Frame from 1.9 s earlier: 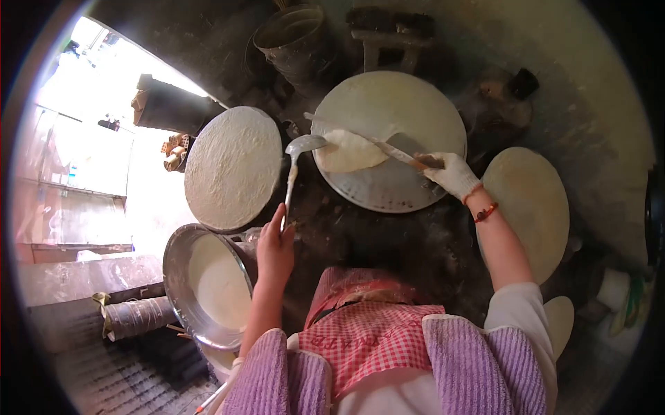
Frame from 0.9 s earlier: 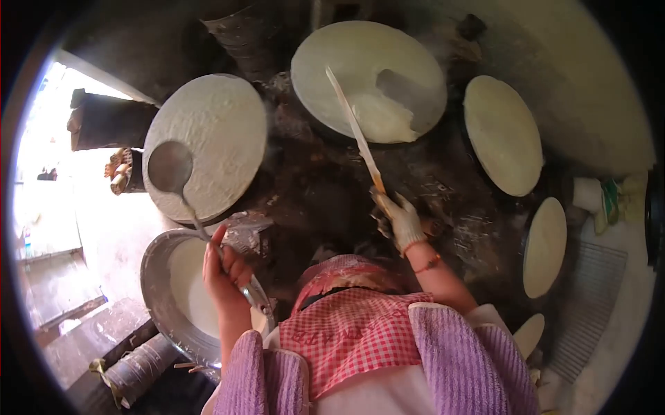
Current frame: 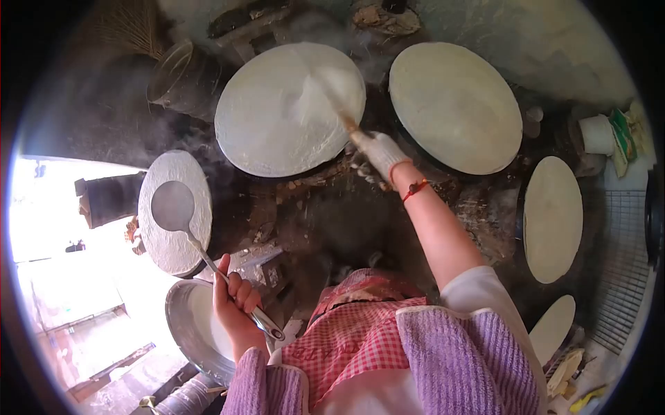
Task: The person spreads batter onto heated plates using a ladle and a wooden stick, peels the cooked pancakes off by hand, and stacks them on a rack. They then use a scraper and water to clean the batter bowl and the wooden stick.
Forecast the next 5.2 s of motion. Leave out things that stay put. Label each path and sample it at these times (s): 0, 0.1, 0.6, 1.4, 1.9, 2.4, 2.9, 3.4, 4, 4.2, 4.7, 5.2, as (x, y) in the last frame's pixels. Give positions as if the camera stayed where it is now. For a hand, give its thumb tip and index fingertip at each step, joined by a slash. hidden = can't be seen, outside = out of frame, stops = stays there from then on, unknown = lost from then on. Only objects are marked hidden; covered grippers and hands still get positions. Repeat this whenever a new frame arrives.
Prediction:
metal ladle: (201, 252) (191, 252) (190, 213) (281, 190) (181, 195) (163, 236) (363, 283) (511, 292) (486, 210) (484, 204) (497, 216) (493, 211)
long flat wooden spreading stick: (331, 96) (317, 99) (356, 106) (293, 149) (258, 169) (266, 200) (485, 259) (547, 270) (556, 208) (537, 229) (543, 254) (534, 219)
left hand: (215, 274)/(224, 256) (208, 277)/(218, 258) (202, 243)/(215, 229) (278, 179)/(290, 176) (175, 209)/(194, 195) (156, 257)/(173, 244) (329, 302)/(360, 299) (489, 317)/(500, 307) (472, 227)/(475, 225) (468, 218)/(473, 218) (481, 227)/(486, 229) (476, 225)/(482, 225)
right hand: (353, 135)/(352, 151) (352, 145)/(350, 149) (367, 142)/(369, 134) (333, 191)/(331, 188) (301, 201)/(302, 188) (317, 253)/(317, 235) (448, 316)/(463, 299) (512, 313)/(516, 303) (535, 253)/(544, 241) (514, 276)/(526, 262) (522, 292)/(516, 283) (514, 271)/(520, 263)

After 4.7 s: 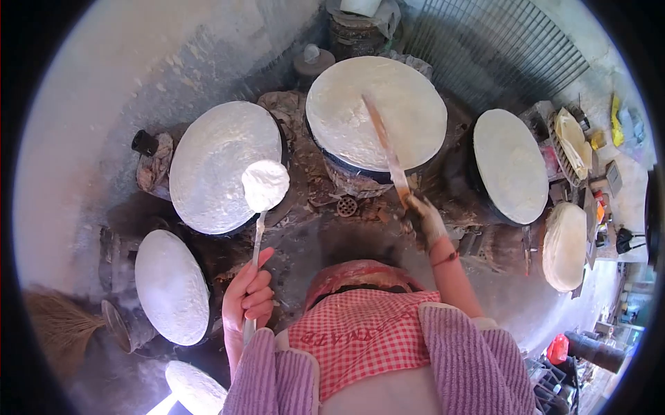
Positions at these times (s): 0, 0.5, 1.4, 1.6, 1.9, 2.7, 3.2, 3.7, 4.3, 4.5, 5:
metal ladle: (259, 237) (253, 238) (193, 297) (190, 316) (204, 341) (202, 277) (278, 141) (264, 201) (290, 186) (299, 195) (263, 268)
long flat wooden spreading stick: (388, 150) (342, 148) (288, 105) (257, 131) (241, 190) (418, 94) (387, 21) (320, 32) (361, 10) (360, 11) outside
large thin round pancake: (376, 114) (376, 114) (376, 114) (376, 114) (376, 114) (376, 114) (376, 114) (379, 116) (382, 106) (385, 103) (412, 78)
left hand: (249, 265)/(266, 250) (247, 267)/(263, 251) (198, 324)/(207, 305) (197, 344)/(205, 323) (214, 370)/(219, 350) (197, 321)/(215, 295) (256, 181)/(290, 159) (264, 245)/(282, 218) (291, 235)/(305, 202) (299, 240)/(315, 207) (268, 320)/(288, 277)
right hand: (410, 198)/(403, 194) (379, 199)/(381, 182) (296, 170)/(299, 164) (284, 192)/(284, 186) (265, 221)/(265, 219) (403, 166)/(401, 161) (420, 69)/(413, 56) (376, 55)/(358, 48) (388, 44)/(376, 34) (388, 43)/(375, 33) (428, 9)/outside

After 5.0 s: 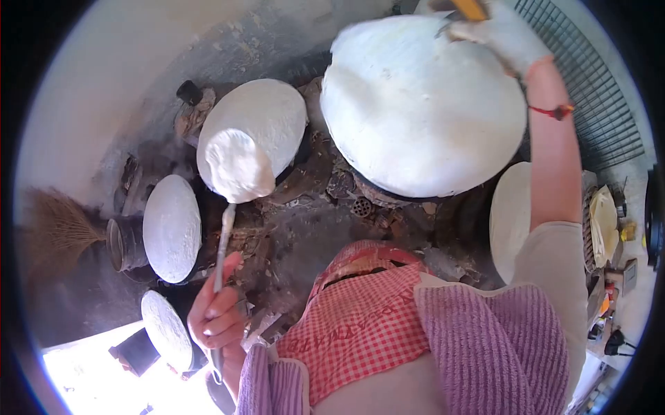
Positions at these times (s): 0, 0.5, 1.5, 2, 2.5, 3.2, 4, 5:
metal ladle: (223, 244) (260, 264) (518, 299) (456, 151) (425, 125) (264, 137) (232, 150) (219, 187)
long flat wooden spreading stick: (468, 8) (575, 226) (567, 336) (565, 305) (462, 183) (435, 111) (414, 107) (451, 98)
large thin round pancake: (423, 106) (576, 182) (551, 324) (556, 328) stops
left hand: (211, 285)/(241, 257) (239, 281)/(265, 274) (509, 311)/(518, 304) (444, 152)/(461, 156) (422, 123)/(424, 126) (264, 160)/(270, 152) (250, 175)/(257, 165) (242, 211)/(248, 200)
right hand: (452, 32)/(441, 9) (643, 237)/(650, 214) (552, 372)/(553, 368) (534, 331)/(550, 322) (436, 242)/(442, 234) (427, 153)/(435, 147) (424, 160)/(423, 154) (474, 140)/(470, 128)

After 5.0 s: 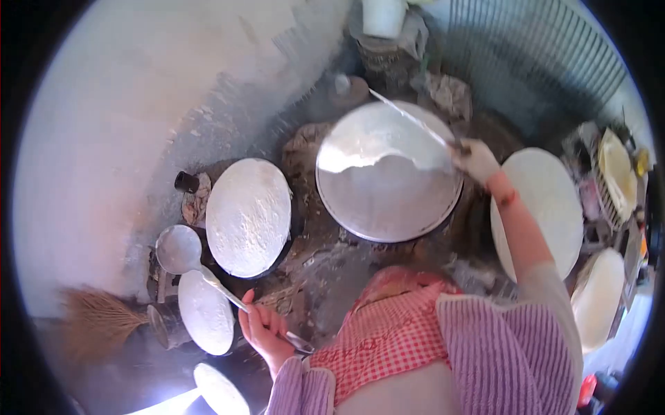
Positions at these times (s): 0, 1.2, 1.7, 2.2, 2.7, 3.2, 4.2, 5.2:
metal ladle: (223, 292) (331, 269) (271, 287) (248, 314) (270, 324) (279, 323) (277, 299) (315, 317)
long flat wooden spreading stick: (416, 122) (390, 225) (348, 207) (418, 219) (449, 218) (476, 184) (389, 203) (368, 240)
left hand: (247, 307)/(251, 294) (331, 309)/(321, 286) (281, 315)/(287, 297) (260, 331)/(265, 320) (281, 339)/(288, 328) (293, 341)/(299, 330) (292, 320)/(296, 309) (313, 331)/(327, 316)
right hand: (451, 159)/(446, 146) (448, 264)/(449, 249) (356, 257)/(356, 256) (438, 267)/(441, 266) (463, 270)/(468, 268) (468, 237)/(473, 219) (408, 240)/(412, 226) (409, 264)/(405, 251)

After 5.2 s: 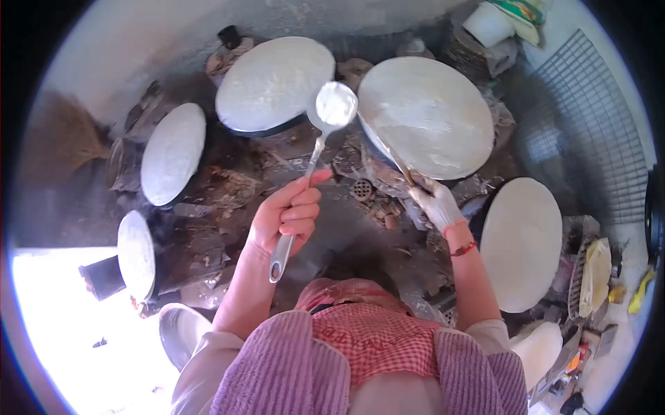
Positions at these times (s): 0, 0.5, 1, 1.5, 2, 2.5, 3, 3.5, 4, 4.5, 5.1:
metal ladle: (313, 164) (235, 235) (356, 287) (492, 343) (426, 331) (236, 378) (199, 364) (226, 321) (375, 304) (385, 276) (475, 274)
long flat wooden spreading stick: (387, 148) (367, 163) (521, 363) (540, 358) (546, 360) (248, 291) outside (176, 315) (561, 308) (523, 292) (545, 214)
left hand: (300, 179)/(325, 171) (223, 253)/(243, 246) (307, 320)/(335, 308) (469, 353)/(483, 356) (404, 348)/(429, 344) (239, 381)/(247, 377) (204, 372)/(208, 362) (222, 338)/(236, 332) (325, 348)/(371, 333) (356, 298)/(386, 295) (454, 299)/(463, 290)
right hand: (411, 191)/(411, 181) (389, 225)/(395, 212) (480, 374)/(482, 369) (511, 353)/(511, 349) (512, 362)/(516, 354) (339, 333)/(321, 313) outside (258, 370)/(250, 341) (519, 332)/(523, 328) (512, 325)/(516, 313) (516, 272)/(526, 251)

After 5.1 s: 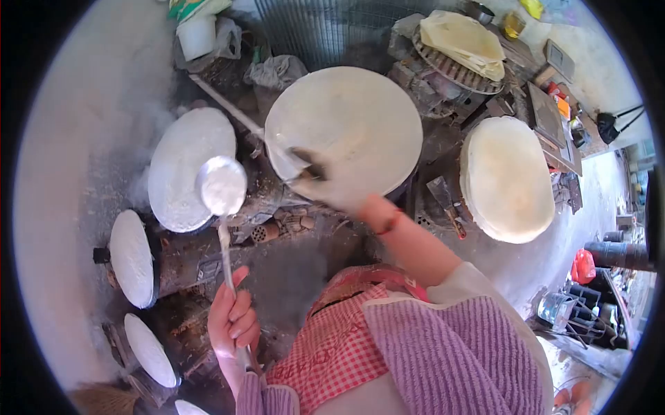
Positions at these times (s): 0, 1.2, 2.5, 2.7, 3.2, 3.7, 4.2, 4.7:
metal ladle: (226, 254) (328, 153) (237, 350) (240, 403) outside outside outside outside
long flat wooden spreading stick: (249, 124) (406, 138) (337, 169) (268, 252) (195, 408) (169, 403) outside outside
left hand: (224, 289)/(240, 269) (340, 155)/(339, 163) (240, 359)/(245, 345) (246, 408)/(247, 398) outside outside outside outside/(393, 413)
right hand: (299, 181)/(295, 154) (422, 181)/(420, 166) (395, 212)/(386, 192) (334, 280)/(319, 262) (227, 404)/(226, 401) (198, 404)/(197, 401) outside outside

